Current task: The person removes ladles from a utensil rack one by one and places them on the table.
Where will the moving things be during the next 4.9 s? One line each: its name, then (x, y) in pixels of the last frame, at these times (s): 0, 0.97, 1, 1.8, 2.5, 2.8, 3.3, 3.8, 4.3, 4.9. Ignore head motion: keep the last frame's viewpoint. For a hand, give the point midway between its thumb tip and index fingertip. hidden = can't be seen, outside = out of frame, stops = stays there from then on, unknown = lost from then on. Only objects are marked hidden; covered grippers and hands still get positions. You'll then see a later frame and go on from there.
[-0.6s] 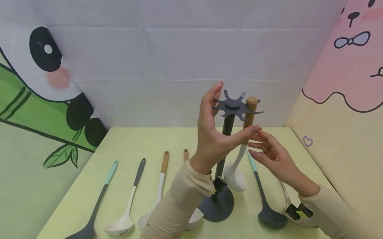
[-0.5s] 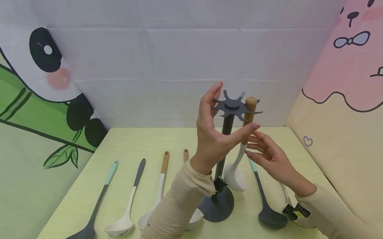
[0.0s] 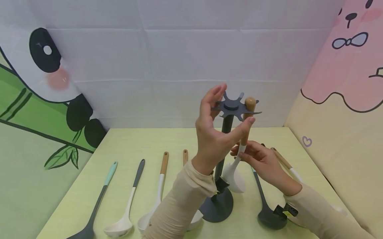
white ladle with wooden handle: (242, 147) (245, 147) (245, 147) (247, 145) (248, 140) (252, 139) (267, 135) (282, 133) (291, 134) (299, 135)
left hand: (229, 104) (225, 103) (224, 103) (218, 100) (209, 95) stops
right hand: (232, 151) (235, 149) (235, 149) (236, 148) (237, 143) (241, 142) (256, 138) (271, 136) (281, 136) (290, 136)

